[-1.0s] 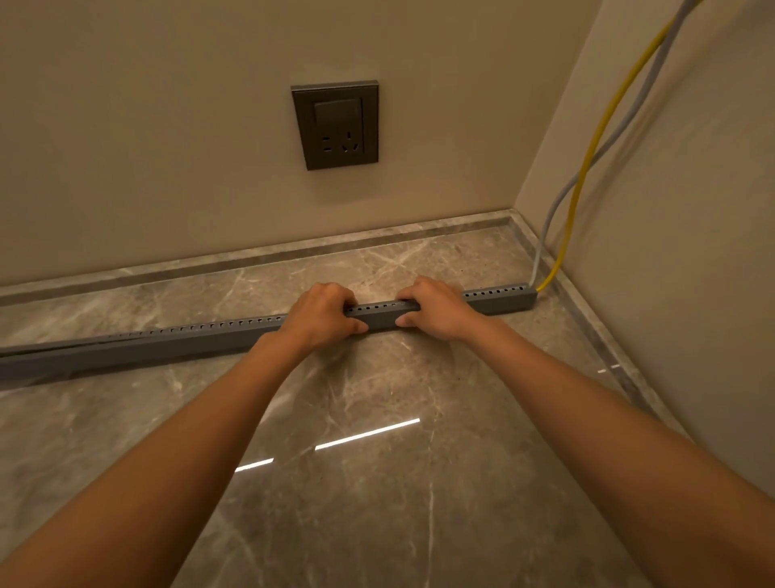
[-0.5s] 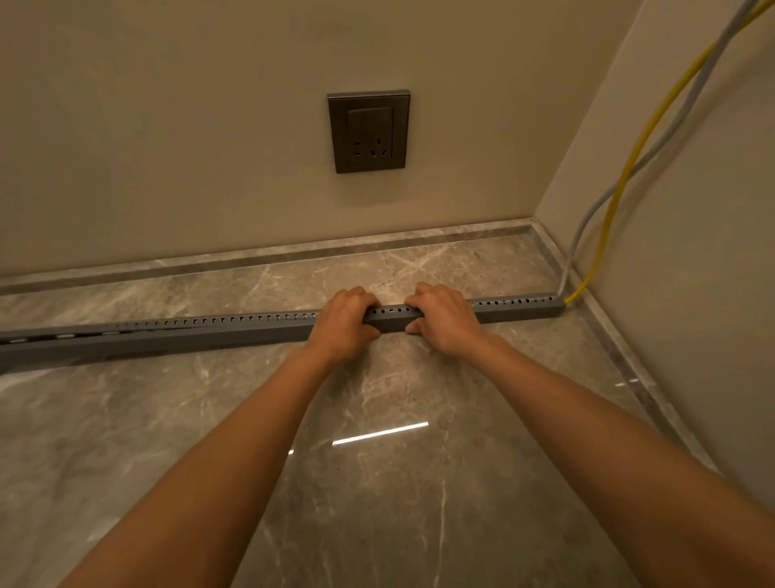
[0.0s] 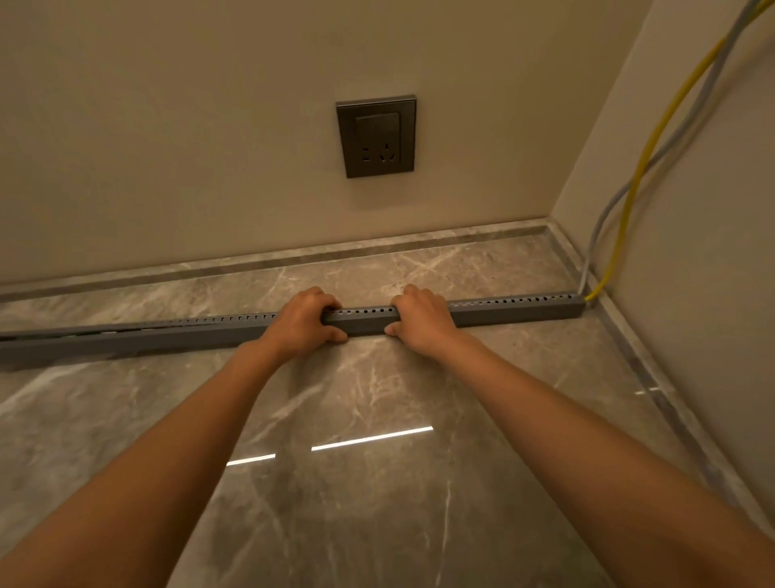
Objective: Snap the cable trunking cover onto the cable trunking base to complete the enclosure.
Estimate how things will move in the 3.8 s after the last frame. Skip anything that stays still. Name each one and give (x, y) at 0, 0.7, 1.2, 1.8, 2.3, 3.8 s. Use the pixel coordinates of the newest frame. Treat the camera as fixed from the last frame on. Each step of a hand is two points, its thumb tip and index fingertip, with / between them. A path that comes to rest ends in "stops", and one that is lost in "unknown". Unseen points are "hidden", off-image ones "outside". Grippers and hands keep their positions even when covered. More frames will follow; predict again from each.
long gray slotted cable trunking with cover: (151, 338) (125, 338) (125, 337) (114, 337) (128, 338) (175, 332)
left hand: (345, 333)/(340, 307) (326, 331)/(324, 312) (299, 329)/(291, 314) (241, 334)/(238, 317) (237, 332)/(234, 315) (105, 336)/(121, 328)
right hand: (384, 321)/(394, 305) (345, 330)/(355, 314) (317, 332)/(328, 314) (277, 333)/(293, 321) (256, 336)/(264, 320) (125, 345)/(145, 332)

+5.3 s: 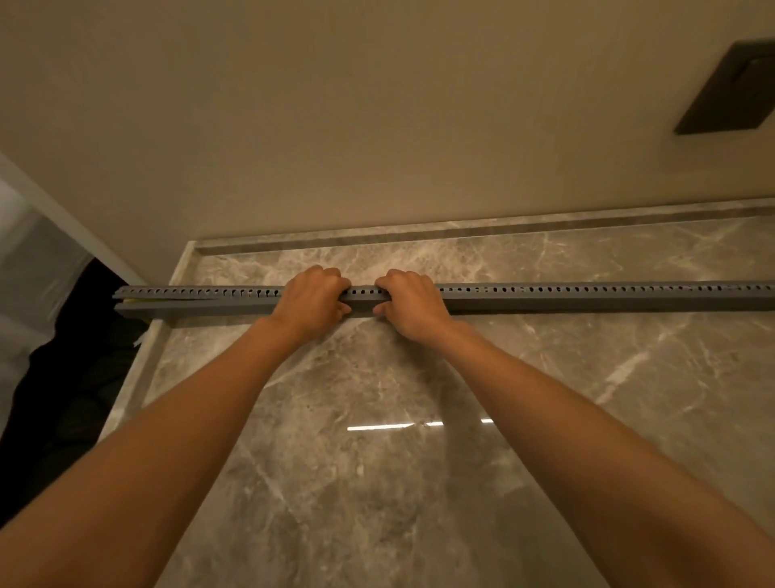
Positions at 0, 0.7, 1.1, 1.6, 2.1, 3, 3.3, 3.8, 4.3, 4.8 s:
long gray slotted cable trunking with cover: (533, 297) (490, 299) (471, 297) (446, 296) (429, 296) (439, 293) (414, 293) (420, 291) (468, 285) (463, 256)
left hand: (346, 300)/(341, 290) (272, 299)/(271, 290) (265, 303)/(267, 292) (220, 296)/(226, 282) (162, 297)/(166, 282) (230, 294)/(248, 284) (282, 285)/(288, 275) (546, 289)/(540, 277) (612, 274)/(606, 266) (598, 245)/(594, 242)
right hand: (375, 300)/(379, 290) (291, 303)/(304, 294) (292, 305)/(304, 297) (236, 304)/(248, 292) (189, 301)/(211, 292) (287, 300)/(294, 279) (400, 302)/(402, 272) (639, 301)/(630, 270) (757, 276)/(733, 266) (741, 236)/(722, 237)

